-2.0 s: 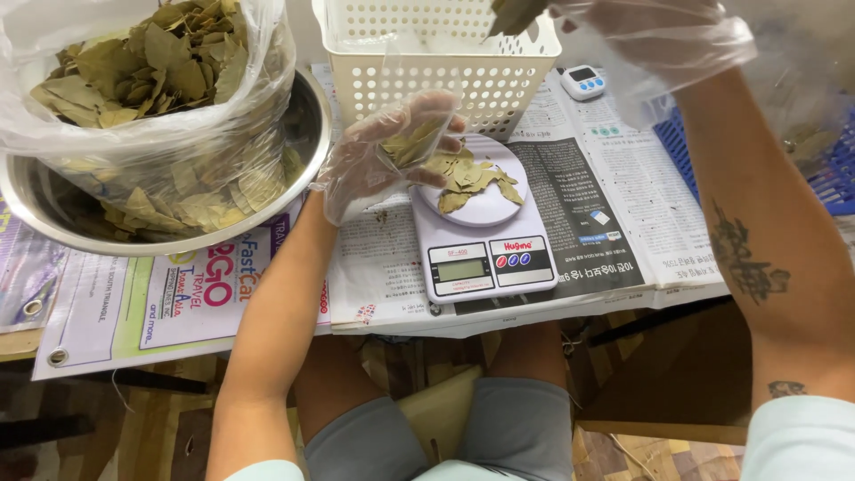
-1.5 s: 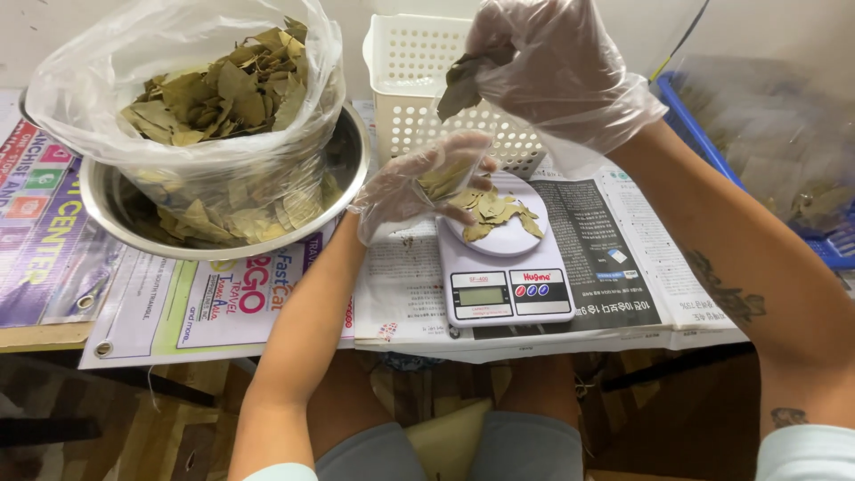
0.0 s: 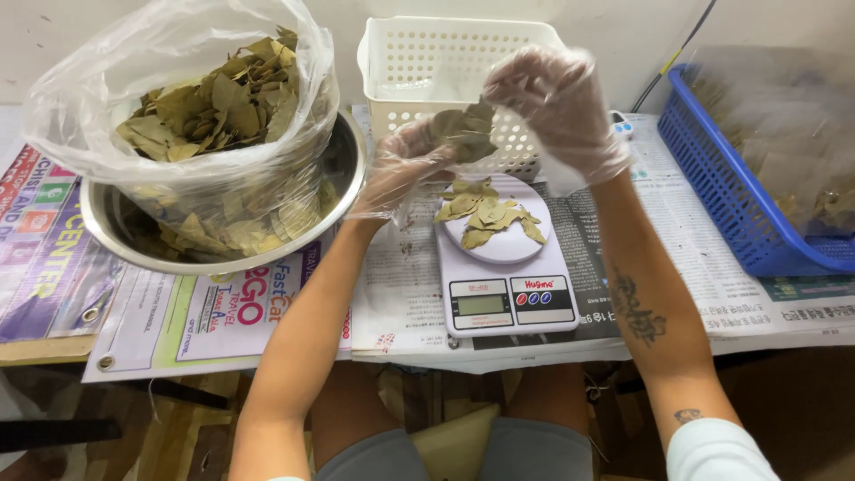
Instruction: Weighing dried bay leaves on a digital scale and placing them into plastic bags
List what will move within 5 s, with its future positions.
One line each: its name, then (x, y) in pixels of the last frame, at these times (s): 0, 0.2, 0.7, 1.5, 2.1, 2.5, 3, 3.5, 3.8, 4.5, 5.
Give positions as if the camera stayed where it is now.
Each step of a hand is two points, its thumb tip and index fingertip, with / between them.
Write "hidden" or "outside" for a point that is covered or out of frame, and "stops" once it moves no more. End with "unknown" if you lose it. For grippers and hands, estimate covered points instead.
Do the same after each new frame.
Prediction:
small clear plastic bag of bay leaves: (464, 131) (474, 124) (472, 129) (462, 129) (457, 126) (450, 130) (448, 146) (452, 152) (451, 150) (457, 143) (452, 136)
left hand: (452, 156)/(454, 126) (451, 139)/(453, 124) (443, 136)/(467, 136) (456, 156)/(470, 129) (453, 166)/(458, 143) (433, 137)/(458, 117) (407, 117)/(443, 94) (431, 135)/(433, 80) (400, 118)/(437, 91) (397, 127)/(402, 107) (456, 168)/(451, 123)
right hand: (487, 90)/(490, 87) (537, 93)/(507, 106) (502, 132)/(498, 113) (485, 117)/(496, 106) (464, 114)/(466, 105) (474, 97)/(476, 92) (470, 92)/(481, 75) (475, 127)/(480, 128) (482, 86)/(480, 101) (511, 80)/(494, 85) (468, 97)/(470, 105)

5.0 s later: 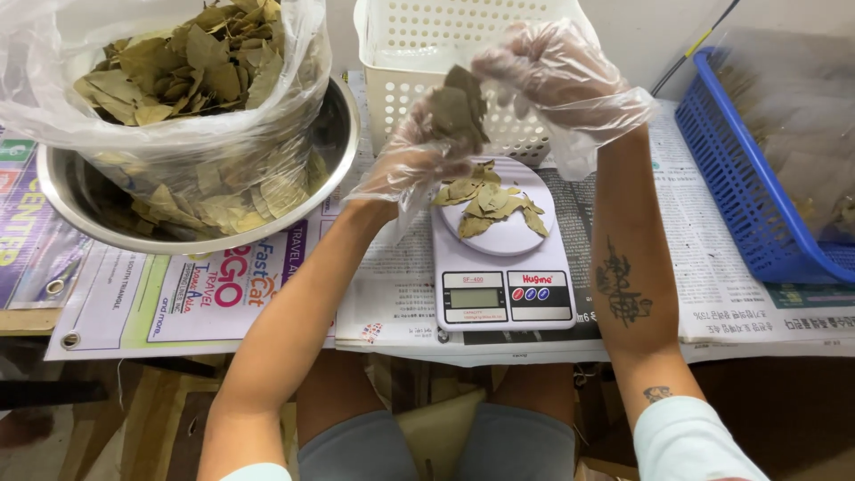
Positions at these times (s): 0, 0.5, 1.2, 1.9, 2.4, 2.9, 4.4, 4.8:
small clear plastic bag of bay leaves: (458, 112) (453, 87) (469, 91) (466, 100) (464, 98) (444, 106) (474, 99) (458, 92)
left hand: (461, 149)/(458, 97) (454, 127)/(466, 114) (458, 136)/(466, 102) (464, 146)/(470, 119) (464, 137)/(469, 102) (464, 138)/(477, 124) (452, 146)/(449, 98) (469, 140)/(472, 110)
right hand: (477, 69)/(480, 78) (501, 99)/(480, 88) (492, 89)/(511, 89) (477, 95)/(481, 72) (470, 85)/(472, 76) (475, 117)/(450, 93) (500, 75)/(514, 75) (474, 76)/(497, 74)

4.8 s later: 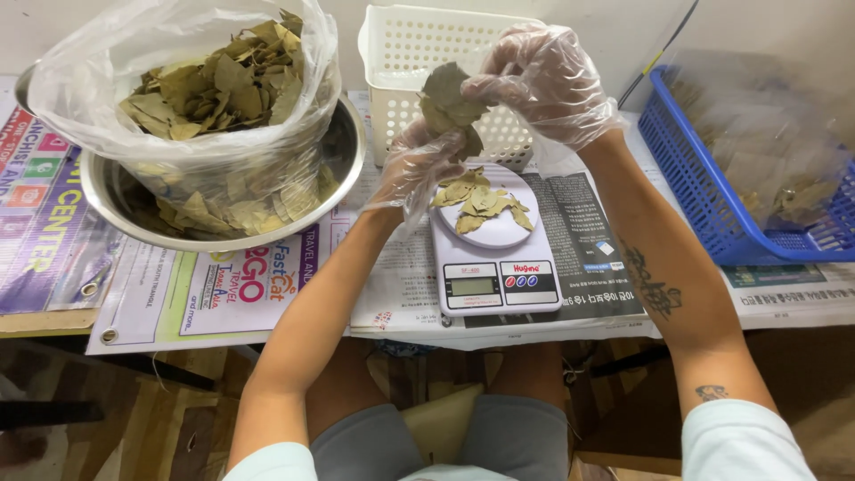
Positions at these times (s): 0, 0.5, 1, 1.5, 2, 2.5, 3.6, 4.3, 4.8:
small clear plastic bag of bay leaves: (452, 104) (456, 107) (493, 146) (583, 180) (816, 177) (827, 208) (854, 176) hidden hidden
left hand: (460, 149)/(461, 122) (434, 128)/(449, 110) (461, 157)/(465, 143) (565, 159)/(565, 135) (812, 140)/(805, 142) (806, 176)/(811, 180) (664, 122)/(667, 117) (504, 227)/(487, 168) (514, 212)/(503, 148)
right hand: (465, 91)/(485, 89) (494, 71)/(495, 70) (511, 157)/(525, 100) (591, 182)/(602, 167) (832, 199)/outside (846, 227)/outside (724, 190)/(735, 173) (497, 235)/(508, 187) (497, 194)/(492, 148)

